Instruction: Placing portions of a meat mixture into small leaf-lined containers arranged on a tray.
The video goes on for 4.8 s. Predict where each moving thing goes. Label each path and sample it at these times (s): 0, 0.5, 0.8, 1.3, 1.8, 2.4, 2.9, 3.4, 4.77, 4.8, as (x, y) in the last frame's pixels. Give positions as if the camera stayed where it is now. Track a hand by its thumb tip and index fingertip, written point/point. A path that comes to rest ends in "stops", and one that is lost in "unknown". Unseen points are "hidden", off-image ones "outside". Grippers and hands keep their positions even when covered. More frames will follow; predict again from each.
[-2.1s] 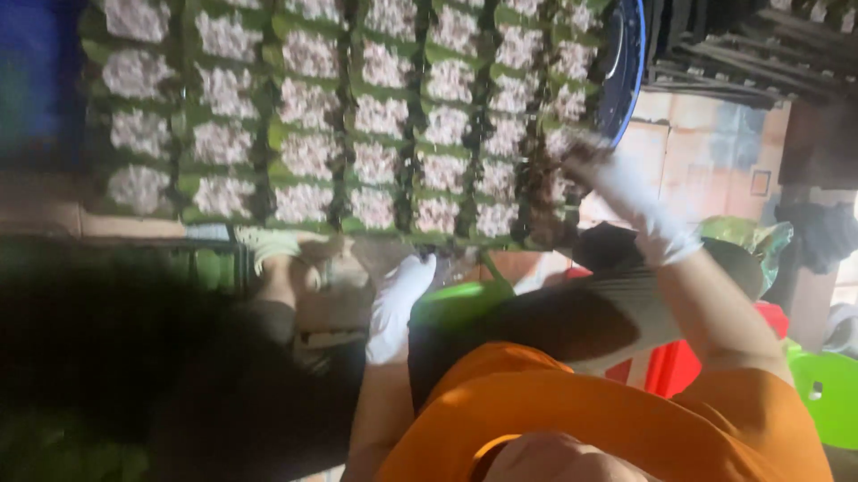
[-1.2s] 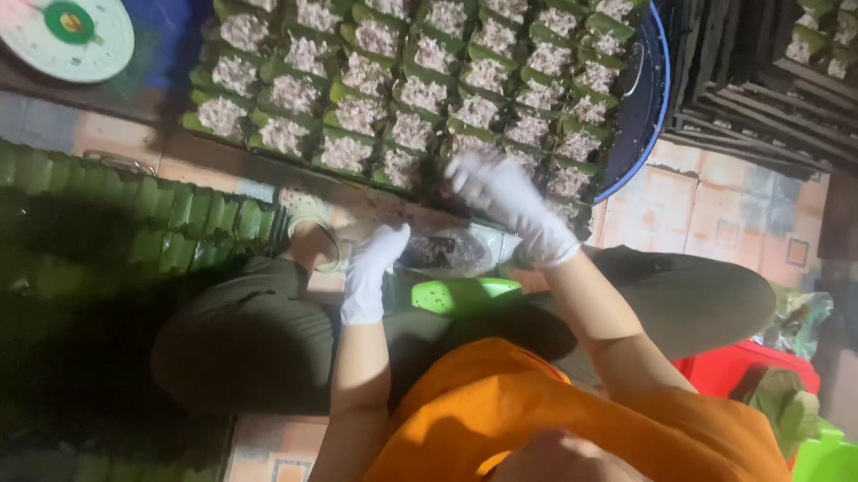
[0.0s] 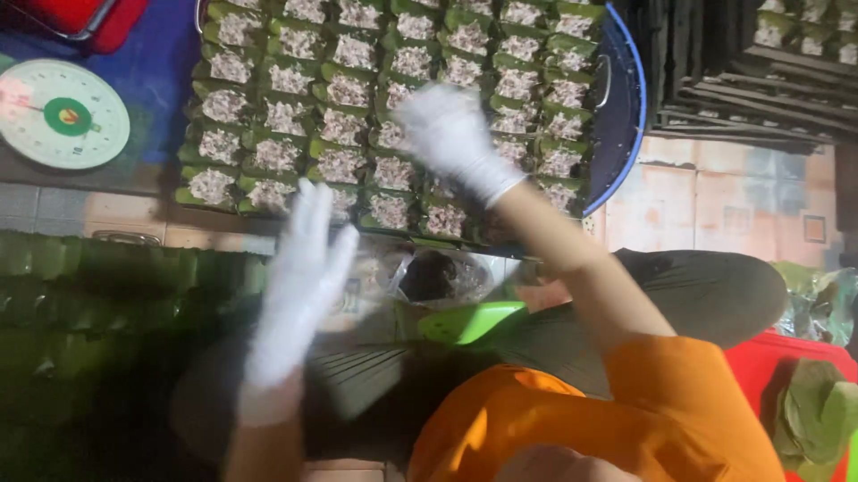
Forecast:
tray of empty banana-leaf cups: hidden hidden hidden hidden (347, 110) (351, 105) (349, 95) (376, 80) (335, 133) (335, 133)
handful of pink minced meat mixture: hidden hidden hidden hidden hidden hidden (523, 151) (517, 156) (563, 129) (568, 131)
left hand: (349, 223)/(318, 181) (382, 122)/(344, 72) (386, 123)/(354, 75) (410, 183)/(405, 140) (420, 190)/(425, 147) (423, 222)/(413, 172) (425, 210)/(411, 163) (445, 158)/(438, 136) (510, 200)/(514, 183) (518, 203)/(523, 186)
right hand: (410, 142)/(416, 121) (328, 101)/(325, 73) (509, 35)/(532, 8) (473, 213)/(462, 178) (488, 231)/(480, 189) (508, 159)/(513, 155) (526, 156)/(502, 155) (504, 157)/(510, 145) (582, 136)/(572, 116) (586, 136)/(575, 116)

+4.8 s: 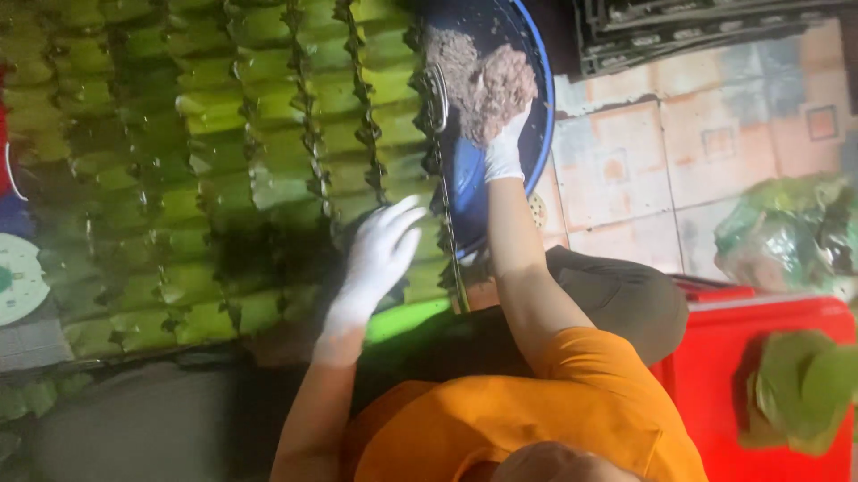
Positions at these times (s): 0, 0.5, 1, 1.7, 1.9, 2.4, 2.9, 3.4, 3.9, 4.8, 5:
handful of pink minced meat mixture: (499, 91) (450, 123) (279, 229) (281, 271) (276, 274) (245, 268) (257, 266) (256, 270) (283, 256) (259, 264) (254, 262)
left hand: (415, 231)/(417, 209) (394, 144)/(417, 119) (254, 215)/(245, 175) (262, 238)/(270, 216) (256, 245)/(257, 220) (205, 275)/(202, 236) (219, 267)/(212, 231) (219, 272)/(212, 233) (258, 258)/(251, 226) (226, 265)/(220, 229) (221, 268)/(217, 229)
right hand: (522, 91)/(504, 69) (492, 120)/(452, 91) (252, 252)/(235, 219) (252, 269)/(247, 253) (259, 270)/(251, 259) (336, 213)/(331, 211) (331, 234)/(321, 225) (326, 243)/(314, 225) (271, 286)/(268, 266) (342, 253)/(339, 250) (338, 258)/(341, 252)

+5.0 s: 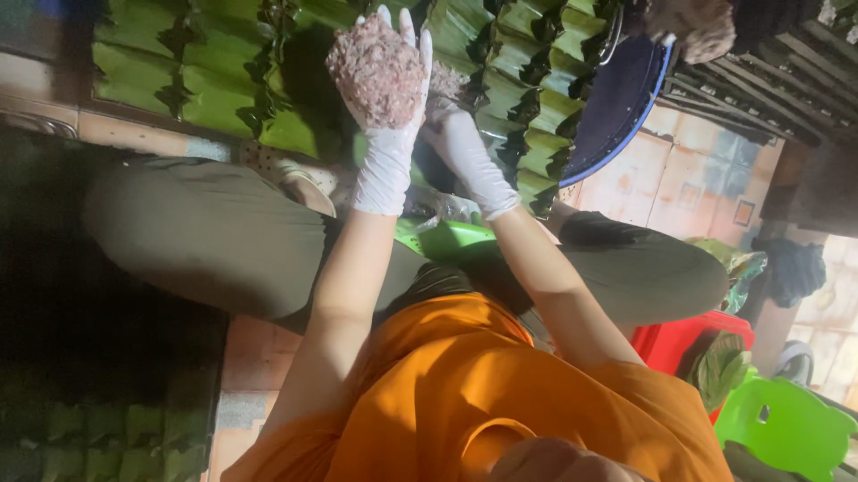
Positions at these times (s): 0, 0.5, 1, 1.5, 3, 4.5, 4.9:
handful of pink minced meat mixture: (377, 72) (379, 76) (410, 95) (388, 86) (331, 80) (308, 65) (314, 67)
left hand: (334, 54)/(359, 6) (337, 53)/(364, 10) (369, 62)/(409, 30) (349, 49)/(383, 21) (281, 60)/(306, 18) (252, 57)/(271, 6) (255, 57)/(275, 8)
right hand: (427, 127)/(433, 123) (463, 141)/(458, 128) (440, 110)/(447, 84) (419, 78)/(426, 65) (396, 79)/(395, 70) (379, 98)/(378, 94) (405, 120)/(401, 110)

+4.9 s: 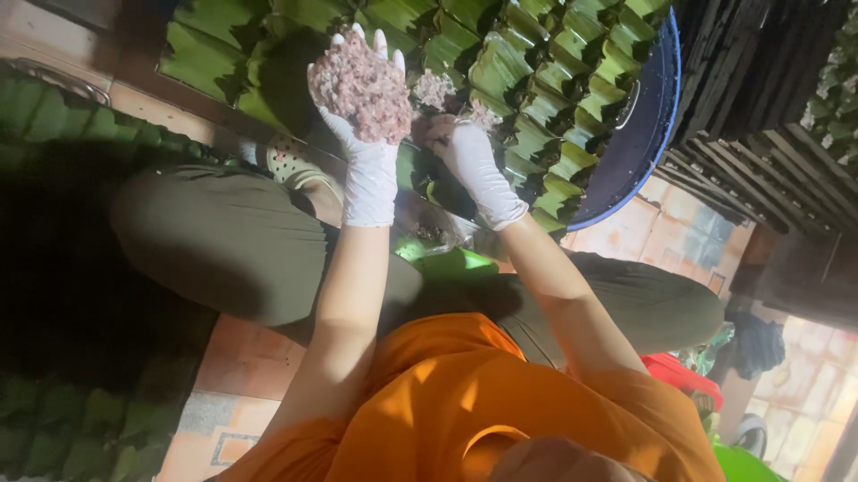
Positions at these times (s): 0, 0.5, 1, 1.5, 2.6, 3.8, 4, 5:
handful of pink minced meat mixture: (361, 88) (392, 97) (390, 93) (348, 82) (374, 87) (388, 109) (385, 106) (390, 112)
left hand: (309, 71)/(335, 31) (347, 78)/(380, 45) (340, 68)/(374, 34) (300, 76)/(326, 33) (326, 69)/(355, 32) (345, 79)/(373, 52) (344, 82)/(370, 54) (351, 86)/(379, 65)
right hand: (431, 146)/(428, 137) (414, 133)/(421, 114) (423, 133)/(429, 120) (413, 168)/(410, 164) (488, 197)/(487, 176) (472, 88)/(480, 68) (474, 89)/(480, 72) (465, 85)/(469, 75)

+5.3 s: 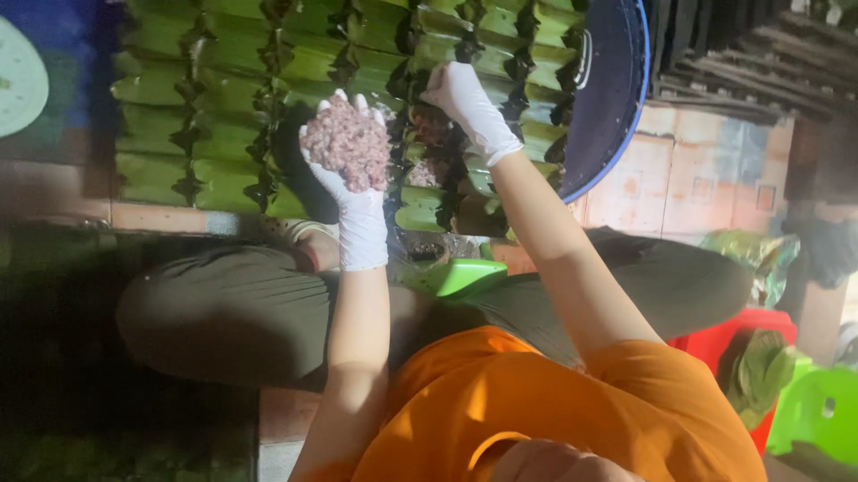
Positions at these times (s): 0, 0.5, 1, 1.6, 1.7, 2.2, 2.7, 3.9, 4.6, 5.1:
handful of pink minced meat mixture: (347, 143) (362, 147) (424, 106) (419, 90) (408, 109) (342, 120) (351, 131) (341, 141) (411, 144) (376, 134)
left hand: (305, 125)/(326, 93) (343, 118)/(365, 101) (412, 78)/(447, 59) (379, 69)/(405, 37) (367, 76)/(394, 44) (300, 107)/(315, 70) (308, 118)/(324, 83) (300, 127)/(314, 87) (381, 131)/(402, 98) (336, 125)/(355, 93)
right hand: (430, 90)/(433, 86) (406, 87)/(417, 74) (440, 65)/(436, 66) (444, 84)/(444, 63) (427, 84)/(430, 68) (414, 48)/(415, 33) (400, 72)/(396, 58) (411, 160)/(404, 142) (429, 162)/(433, 149) (445, 204)/(441, 196)

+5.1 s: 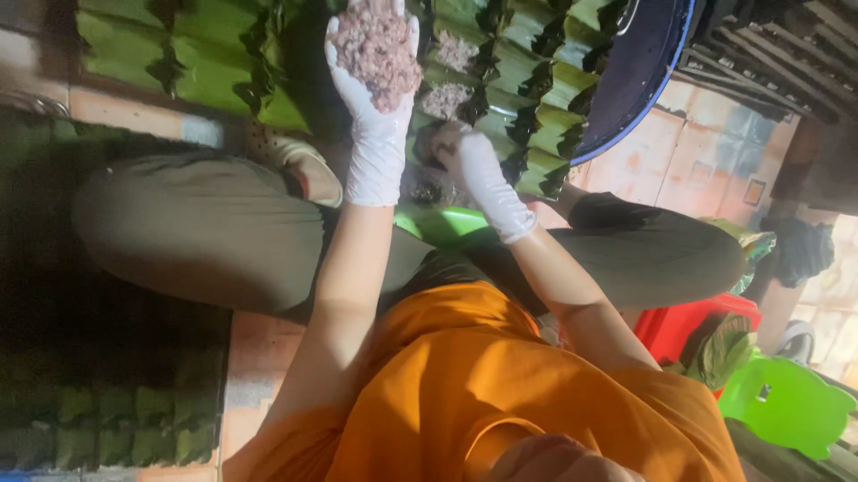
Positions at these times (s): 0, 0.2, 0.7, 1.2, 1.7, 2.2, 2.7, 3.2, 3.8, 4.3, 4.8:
handful of pink minced meat mixture: (375, 52) (382, 53) (399, 44) (454, 96) (441, 87) (432, 84) (455, 95) (474, 116) (448, 94) (446, 93) (469, 106)
left hand: (330, 33)/outside (338, 29)/outside (363, 24)/outside (446, 51)/(493, 23) (426, 42)/(461, 7) (412, 36)/outside (439, 51)/(478, 20) (467, 67)/(500, 40) (432, 50)/(467, 17) (433, 51)/(465, 17) (454, 68)/(485, 36)
right hand: (440, 151)/(437, 141) (429, 151)/(425, 141) (461, 155)/(459, 144) (476, 83)/(483, 67) (518, 71)/(523, 54) (501, 89)/(501, 75) (488, 107)/(495, 83) (513, 119)/(521, 106) (495, 120)/(494, 111) (508, 132)/(508, 119) (473, 112)/(481, 94)

